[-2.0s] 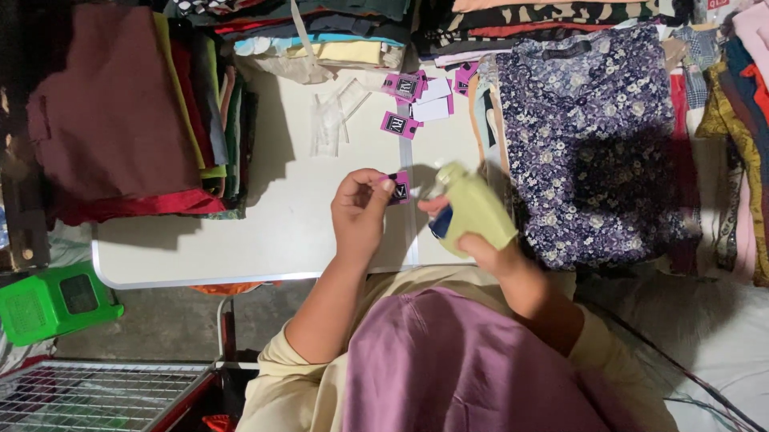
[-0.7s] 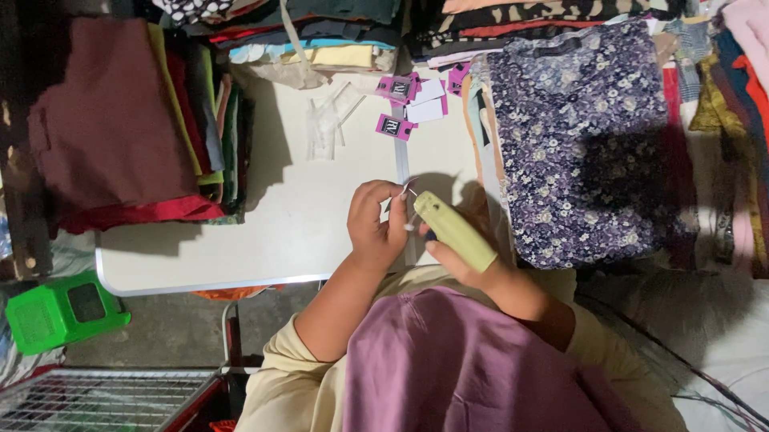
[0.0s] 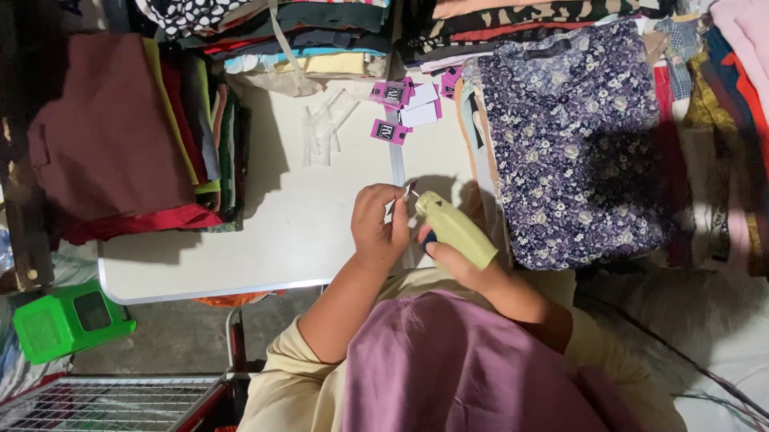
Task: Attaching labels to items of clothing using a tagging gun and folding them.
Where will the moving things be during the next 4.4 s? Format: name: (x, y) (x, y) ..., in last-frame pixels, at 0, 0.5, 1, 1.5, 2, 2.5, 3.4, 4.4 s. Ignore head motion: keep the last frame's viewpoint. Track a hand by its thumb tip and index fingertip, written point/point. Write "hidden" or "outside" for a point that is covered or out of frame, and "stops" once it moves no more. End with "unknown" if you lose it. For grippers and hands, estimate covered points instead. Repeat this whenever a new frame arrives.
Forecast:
pale green tagging gun: (455, 230) (457, 231) (461, 232) (595, 207) (598, 220) (569, 215) (560, 215) (569, 217)
purple label tag: (407, 191) (410, 190) (421, 194) hidden hidden hidden (501, 178) (520, 186)
purple floral shirt on its stack: (577, 146) (577, 146) (577, 146) (577, 146) (594, 144) (589, 153) (595, 160) (595, 162)
left hand: (400, 199)/(401, 193) (403, 197)/(406, 192) (422, 201)/(425, 195) (516, 106)/(516, 94) (551, 62)/(546, 51) (528, 125)/(536, 124) (532, 137)/(538, 138) (553, 167)/(556, 165)
right hand: (430, 248)/(424, 236) (433, 247)/(428, 229) (440, 245)/(438, 228) (570, 215)/(563, 188) (573, 229)/(571, 202) (549, 217)/(545, 191) (542, 218)/(547, 182) (561, 225)/(543, 199)

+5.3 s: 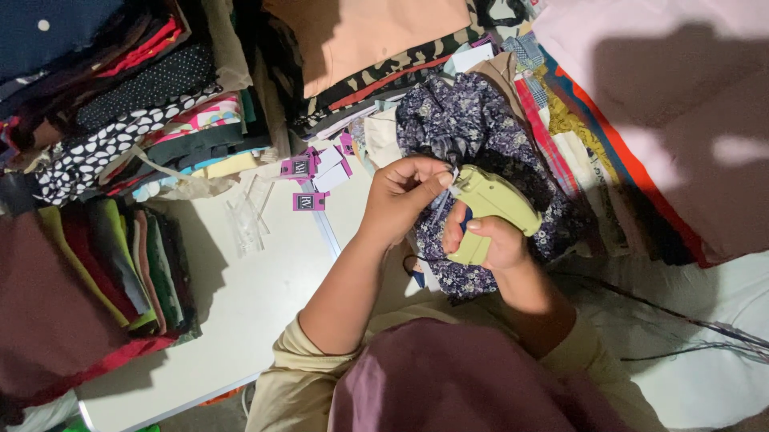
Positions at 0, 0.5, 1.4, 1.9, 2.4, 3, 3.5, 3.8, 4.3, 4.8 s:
pale green tagging gun: (493, 206) (493, 205) (433, 198) (312, 234) (283, 216) (347, 159) stops
purple label tag: (451, 186) (399, 101) stops
purple floral shirt on its stack: (487, 158) (487, 157) (451, 143) stops
folded peach top: (375, 38) (375, 38) (375, 38) (375, 38) (375, 38) (375, 38) (375, 38) (375, 38) (375, 38) (374, 21)
clothes stack with camouflage-print garment: (387, 78) (387, 78) (387, 78) (387, 78) (387, 78) (387, 78) (387, 78) (387, 78) (387, 78) (403, 69)
left hand: (445, 179)/(446, 173) (392, 85)/(397, 88) (333, 255)/(325, 245) (305, 262)/(303, 255) (304, 263)/(304, 253) (344, 214)/(339, 209) (369, 139)/(359, 131) (381, 96)/(364, 65) (395, 92)/(372, 62) (405, 95)/(392, 88)
right hand: (476, 223)/(462, 215) (478, 218)/(456, 203) (436, 220)/(427, 173) (351, 245)/(341, 207) (328, 234)/(321, 186) (420, 133)/(434, 87) (444, 49)/(460, 35) outside outside outside

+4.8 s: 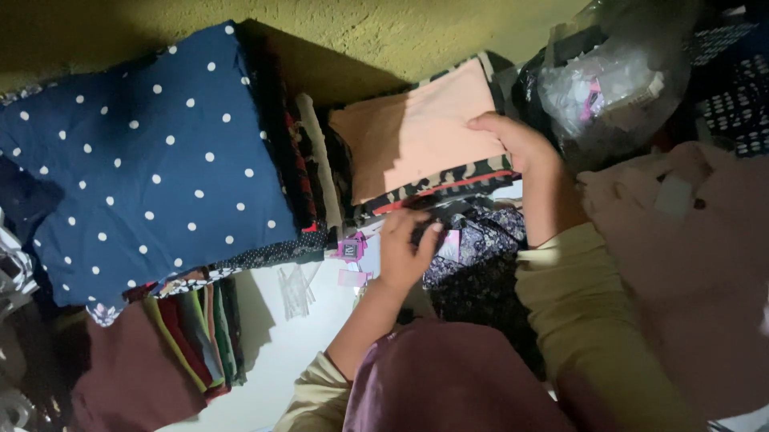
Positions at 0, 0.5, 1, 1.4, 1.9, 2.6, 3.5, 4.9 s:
purple label tag: (449, 245) (449, 245) (449, 245) (449, 245) (449, 245) (449, 245) (449, 245) (450, 221)
purple floral shirt on its stack: (478, 270) (478, 270) (478, 270) (478, 270) (478, 270) (478, 270) (478, 270) (496, 277)
folded peach top: (418, 132) (442, 156) (508, 218) (377, 277) (354, 280) (321, 280) (318, 301) (252, 317)
clothes stack with camouflage-print garment: (435, 188) (421, 233) (460, 301) (357, 346) (340, 343) (261, 289) (258, 259) (234, 261)
left hand: (436, 227)/(426, 217) (394, 213)/(420, 200) (341, 244)/(362, 219) (255, 330)/(269, 304) (236, 324)/(246, 302) (185, 288)/(193, 260) (276, 352)/(266, 354) (458, 324)/(436, 301)
right hand: (472, 124)/(458, 135) (482, 194)/(466, 162) (454, 295)/(437, 264) (426, 317)/(410, 290) (395, 331)/(385, 307) (339, 372)/(330, 343) (331, 339)/(338, 312) (539, 352)/(561, 340)

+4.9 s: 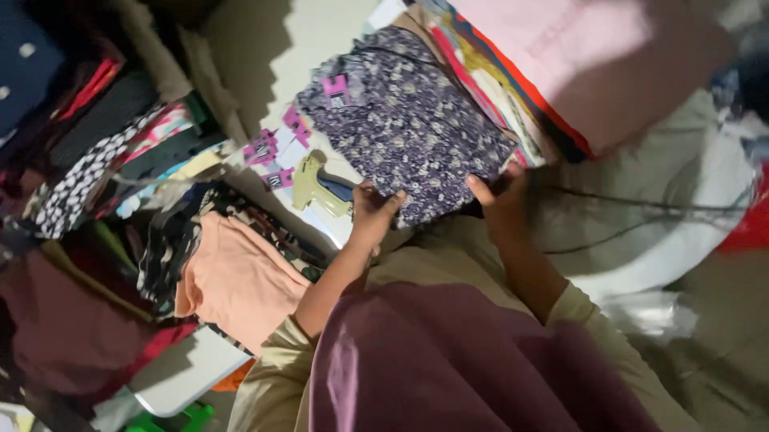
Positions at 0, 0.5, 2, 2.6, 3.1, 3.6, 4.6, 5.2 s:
purple label tag: (336, 90) (348, 89) (288, 83) (91, 30) (165, 53) (151, 32) stops
purple floral shirt on its stack: (406, 126) (421, 126) (380, 125) outside outside outside outside outside
clothes stack topped with pink blouse: (583, 60) (583, 60) (583, 60) (583, 60) (583, 60) (583, 60) (467, 30) (449, 45)
left hand: (399, 193)/(375, 183) (407, 189)/(386, 190) (306, 116)/(318, 107) (213, 94)/(221, 83) (235, 96)/(222, 106) (243, 100)/(254, 111) (341, 46)/(368, 58) (345, 40)/(358, 41)
right hand: (473, 178)/(496, 157) (468, 172)/(453, 158) (462, 158)/(445, 149) (349, 16)/outside outside outside (418, 230)/(409, 211) (490, 192)/(481, 170)

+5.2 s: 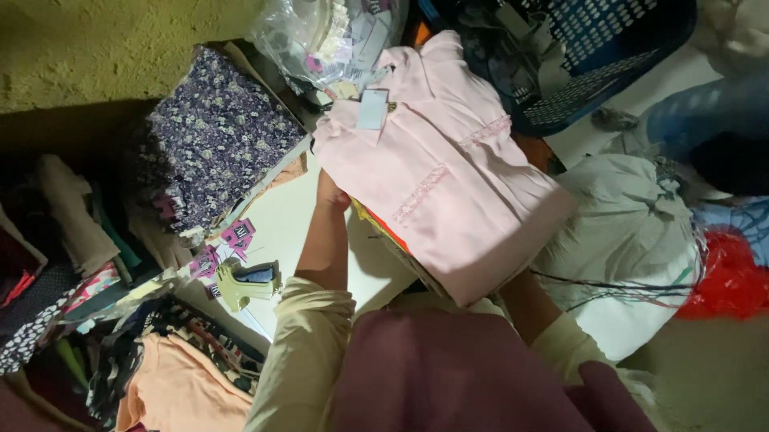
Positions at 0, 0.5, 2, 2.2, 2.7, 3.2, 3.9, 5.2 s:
clothes stack topped with pink blouse: (439, 168) (441, 182) (184, 128) (85, 117) (96, 89) (76, 111) (71, 103) (71, 103)
left hand: (341, 148)/(353, 142) (336, 204)/(338, 187) (218, 248)/(211, 229) (189, 239)/(184, 221) (143, 213)/(146, 200) (140, 215)/(149, 204) (95, 218)/(14, 211) (145, 159)/(24, 123)
right hand: (491, 285)/(480, 261) (487, 316)/(477, 288) (365, 208)/(349, 179) (351, 185)/(335, 155) (213, 55)/(198, 21) outside (50, 95)/(9, 36) (221, 105)/(222, 74)

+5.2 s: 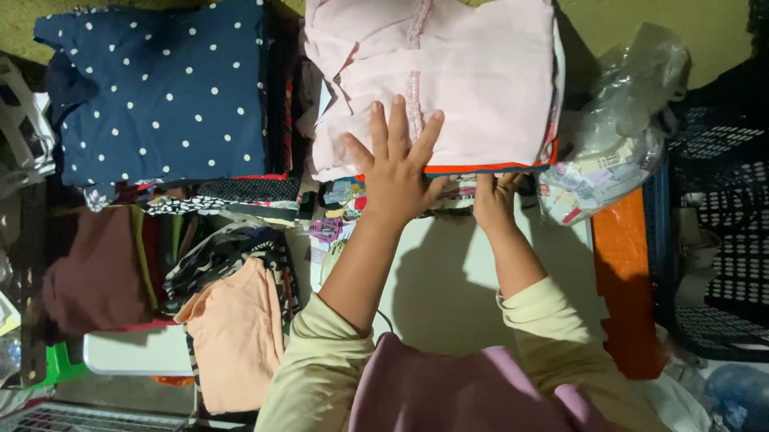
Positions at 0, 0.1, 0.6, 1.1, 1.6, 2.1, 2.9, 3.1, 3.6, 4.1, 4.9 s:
pale green tagging gun: (333, 259) (333, 259) (333, 259) (333, 259) (333, 259) (329, 301) (308, 298) (293, 308) (305, 342) stops
folded peach top: (234, 336) (234, 336) (234, 336) (234, 336) (234, 336) (234, 336) (234, 336) (234, 336) (234, 336) (215, 396) (223, 398)
left hand: (447, 178)/(437, 113) (445, 181)/(430, 115) (356, 320)/(342, 335) outside/(303, 431) outside/(308, 425) outside outside outside/(263, 426) outside/(194, 431) outside (195, 416)/(233, 392)
right hand: (483, 169)/(493, 148) (482, 170)/(494, 148) (450, 250)/(459, 228) (387, 280)/(381, 269) (384, 291)/(379, 284) (334, 300)/(331, 292) (326, 304)/(320, 292) (310, 314)/(303, 303) outside outside outside

